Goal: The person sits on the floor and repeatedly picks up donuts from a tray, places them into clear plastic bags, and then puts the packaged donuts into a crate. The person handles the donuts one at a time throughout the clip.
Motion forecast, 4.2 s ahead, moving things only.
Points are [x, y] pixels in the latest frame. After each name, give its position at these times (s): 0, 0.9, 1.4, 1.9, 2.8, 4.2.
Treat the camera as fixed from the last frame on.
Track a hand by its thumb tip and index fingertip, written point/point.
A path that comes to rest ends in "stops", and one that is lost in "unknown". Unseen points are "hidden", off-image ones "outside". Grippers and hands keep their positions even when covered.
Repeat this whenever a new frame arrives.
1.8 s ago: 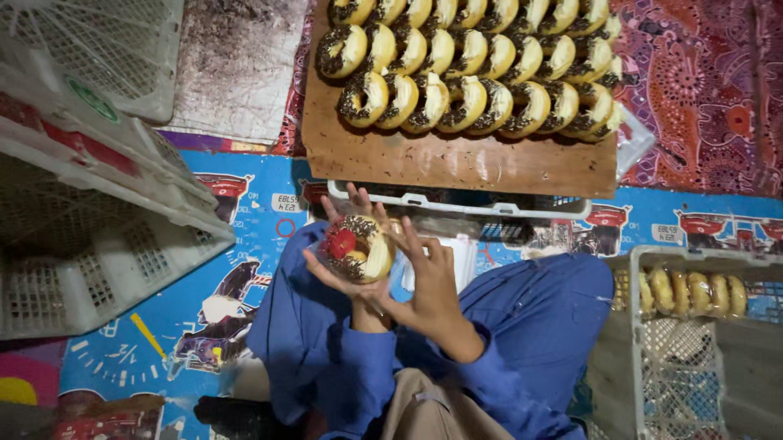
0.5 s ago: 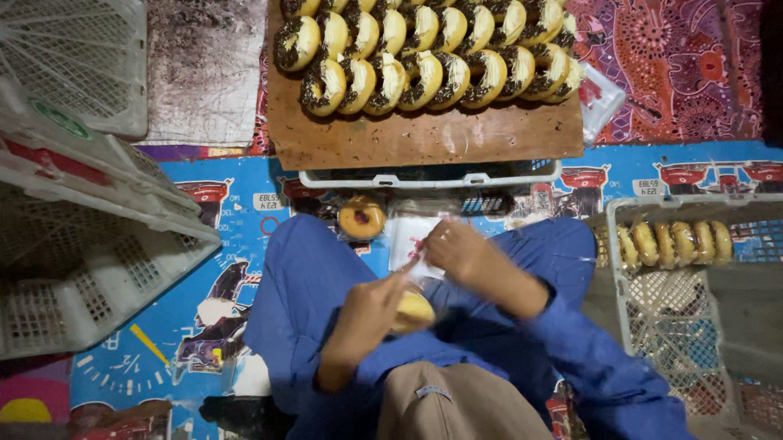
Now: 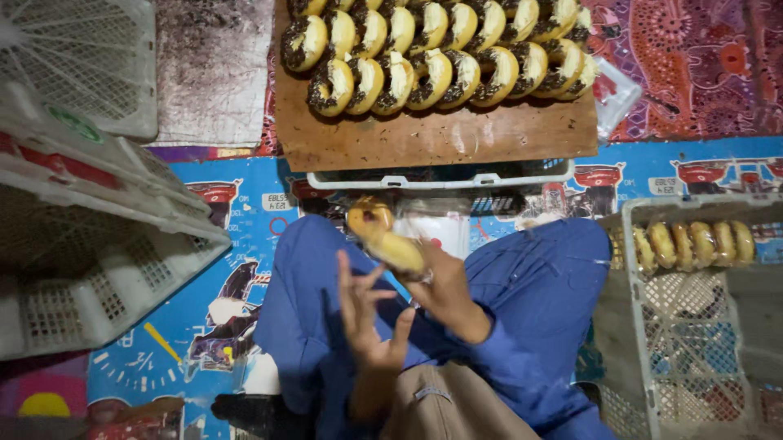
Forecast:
chocolate sprinkle and cream donut: [395, 252] [350, 279] [335, 273] [365, 218] stops
chocolate sprinkle and cream donut: [330, 87] [330, 87] [330, 87] [330, 87] [330, 87] [346, 237]
clear plastic bag with red logo: [398, 255] [352, 278] [336, 275] [366, 220] stops
clear plastic bag with red logo: hidden [431, 243] [431, 243] [426, 246] [466, 204] [308, 226]
left hand: [404, 306]/[371, 270] [309, 233]/[321, 236] [309, 280]/[307, 289] [346, 223]/[335, 206] [479, 262]/[469, 222] [292, 235]/[286, 182]
right hand: [394, 278]/[396, 242] [373, 219]/[369, 231] [361, 275]/[365, 281] [440, 233]/[439, 221] [462, 209]/[457, 183] [359, 271]/[373, 204]

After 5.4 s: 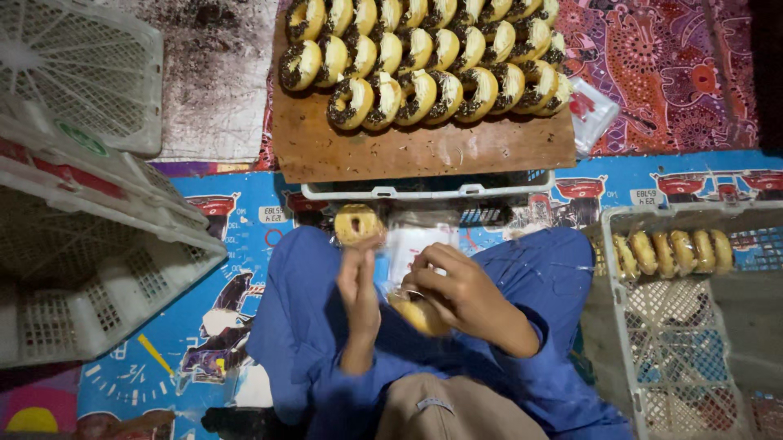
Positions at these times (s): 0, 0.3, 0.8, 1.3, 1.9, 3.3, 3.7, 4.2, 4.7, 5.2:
chocolate sprinkle and cream donut: [420, 313] [433, 329] [411, 309] [378, 262] [372, 301] [356, 224] [367, 233] hidden hidden hidden
stack of bagged donuts: [358, 230] [358, 230] [358, 230] [358, 230] [358, 230] [356, 226] [367, 234] [538, 324] [606, 317] [638, 295]
clear plastic bag with red logo: [417, 307] [433, 322] [409, 299] [378, 260] [370, 296] [355, 220] [368, 229] hidden hidden hidden
left hand: [386, 262]/[373, 233] [415, 292]/[421, 287] [396, 295]/[398, 284] [388, 291]/[323, 254] [328, 262]/[339, 269] [346, 224]/[311, 210] [361, 219]/[363, 224] [511, 372]/[526, 274] [574, 366]/[591, 286] [450, 244]/[449, 225]
right hand: [417, 295]/[411, 282] [413, 288]/[413, 265] [436, 281]/[429, 264] [379, 279]/[390, 226] [392, 244]/[389, 261] [363, 216]/[387, 208] [371, 227]/[369, 217] [525, 366]/[573, 298] [570, 353]/[616, 314] [597, 300]/[637, 275]

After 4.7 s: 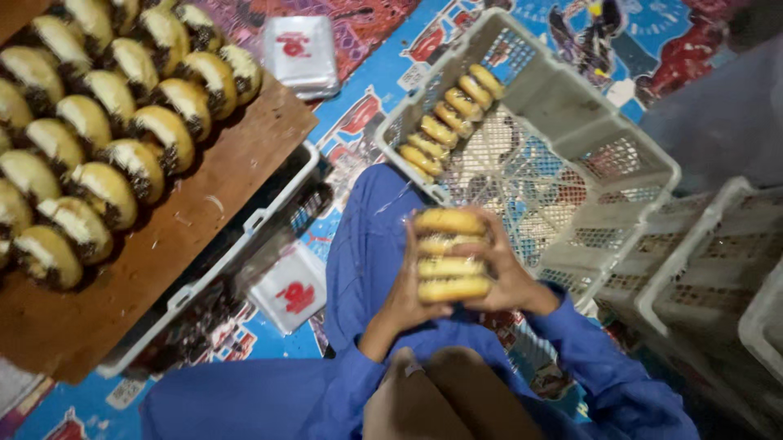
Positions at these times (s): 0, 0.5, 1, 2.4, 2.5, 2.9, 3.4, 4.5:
chocolate sprinkle and cream donut: [49, 257] [49, 257] [49, 257] [49, 257] [69, 261] [148, 381] [171, 395] [328, 369]
stack of bagged donuts: [451, 255] [476, 177] [481, 182] stops
clear plastic bag with red logo: [290, 291] [290, 291] [292, 289] [153, 434] [145, 437] [147, 409] [146, 415] [325, 373]
left hand: [461, 313]/[421, 243] [301, 292]/[289, 270] [297, 301]/[260, 303] outside outside outside/[98, 423] outside/[104, 395] [302, 384]/[305, 380]
right hand: [454, 302]/[453, 252] [456, 204]/[464, 161] [298, 294]/[284, 277] [84, 302]/[13, 245] [83, 288]/outside [128, 430]/[89, 331] [208, 423]/[159, 371] [302, 369]/[281, 364]

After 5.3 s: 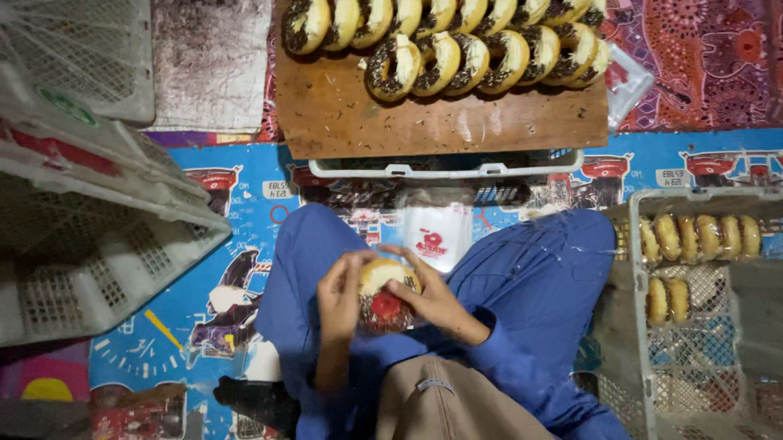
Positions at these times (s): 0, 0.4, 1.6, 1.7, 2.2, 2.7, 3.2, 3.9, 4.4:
chocolate sprinkle and cream donut: [387, 295] [362, 254] [371, 210] stops
chocolate sprinkle and cream donut: [393, 67] [393, 67] [393, 67] [393, 67] [393, 67] [386, 76] [379, 213] [386, 231] [455, 315]
clear plastic bag with red logo: [387, 298] [361, 256] [371, 210] stops
clear plastic bag with red logo: [434, 238] [434, 238] [432, 241] [437, 252] [399, 201] [296, 210] [330, 198] [379, 241] [462, 326]
left hand: [352, 257]/[363, 252] [322, 235]/[325, 233] [427, 218]/[424, 220] [437, 228]/[444, 234] [349, 217]/[365, 177] [261, 210]/[274, 201] [294, 212]/[310, 177] [372, 230]/[422, 196] [429, 277]/[434, 279]
right hand: [391, 277]/[384, 244] [389, 217]/[386, 219] [440, 244]/[436, 234] [450, 259]/[442, 249] [386, 263]/[367, 209] [382, 114]/[387, 27] [367, 241]/[397, 165] [403, 293]/[394, 300] [441, 296]/[426, 281]

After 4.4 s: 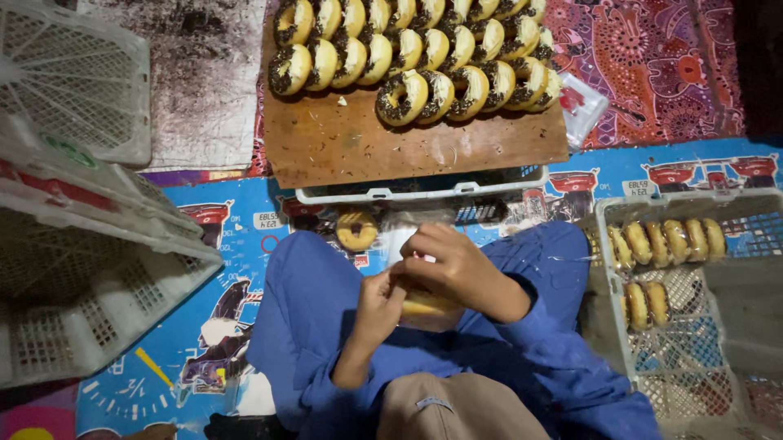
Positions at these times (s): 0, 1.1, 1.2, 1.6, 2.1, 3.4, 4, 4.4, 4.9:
chocolate sprinkle and cream donut: [425, 302] [370, 304] [374, 309] [335, 269] [329, 255] [350, 234] stops
chocolate sprinkle and cream donut: [401, 97] [401, 97] [401, 97] [401, 97] [401, 97] [401, 97] [390, 105] [362, 214] [376, 246]
clear plastic bag with red logo: [425, 299] [370, 306] [373, 309] [334, 269] [329, 255] [350, 234] stops
clear plastic bag with red logo: hidden [406, 242] [406, 242] [406, 242] [413, 251] [442, 196] [281, 213] [300, 194] [316, 229]
left hand: [405, 281]/[411, 282] [337, 269]/[351, 265] [338, 274]/[349, 280] [294, 252]/[298, 249] [309, 262]/[304, 270] [455, 268]/[449, 231] [252, 235]/[276, 220] [262, 232]/[288, 192] [297, 237]/[314, 208]
right hand: [408, 280]/[393, 265] [371, 283]/[366, 248] [379, 268]/[364, 260] [360, 232]/[358, 232] [389, 258]/[395, 255] [426, 222]/[428, 185] [395, 131]/[391, 59] [360, 239]/[389, 170] [369, 266]/[413, 195]

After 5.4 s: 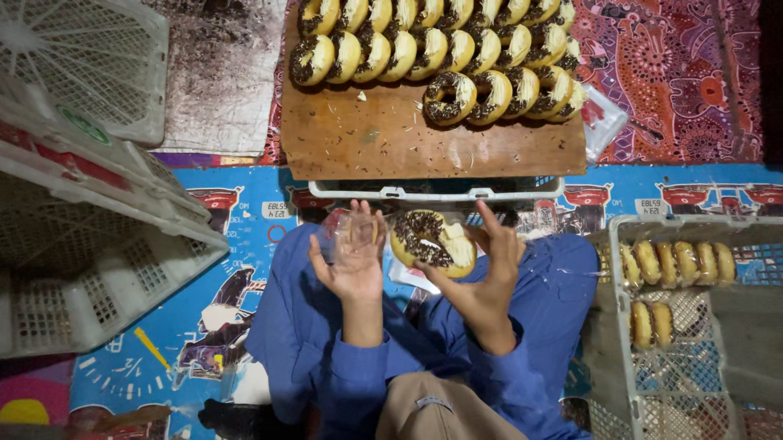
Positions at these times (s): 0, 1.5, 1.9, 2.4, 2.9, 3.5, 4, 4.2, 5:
chocolate sprinkle and cream donut: [433, 243] [448, 321] [422, 298] [393, 264] [377, 303] [333, 270] [318, 258] [325, 247] [374, 213]
clear plastic bag with red logo: [354, 236] [447, 316] [421, 293] [392, 266] [378, 307] [334, 272] [319, 260] [325, 249] [374, 213]
left hand: [312, 239]/[342, 210] [423, 294]/[419, 305] [400, 290]/[407, 285] [402, 314]/[339, 276] [339, 275]/[344, 288] [294, 245]/[295, 248] [298, 279]/[299, 287] [310, 261]/[304, 268] [407, 244]/[398, 228]
right hand: [422, 267]/[482, 205] [439, 291]/[428, 274] [466, 240]/[466, 226] [387, 287]/[407, 233] [403, 262]/[398, 267] [363, 225]/[362, 231] [350, 267]/[356, 272] [378, 267]/[389, 266] [438, 256]/[438, 250]

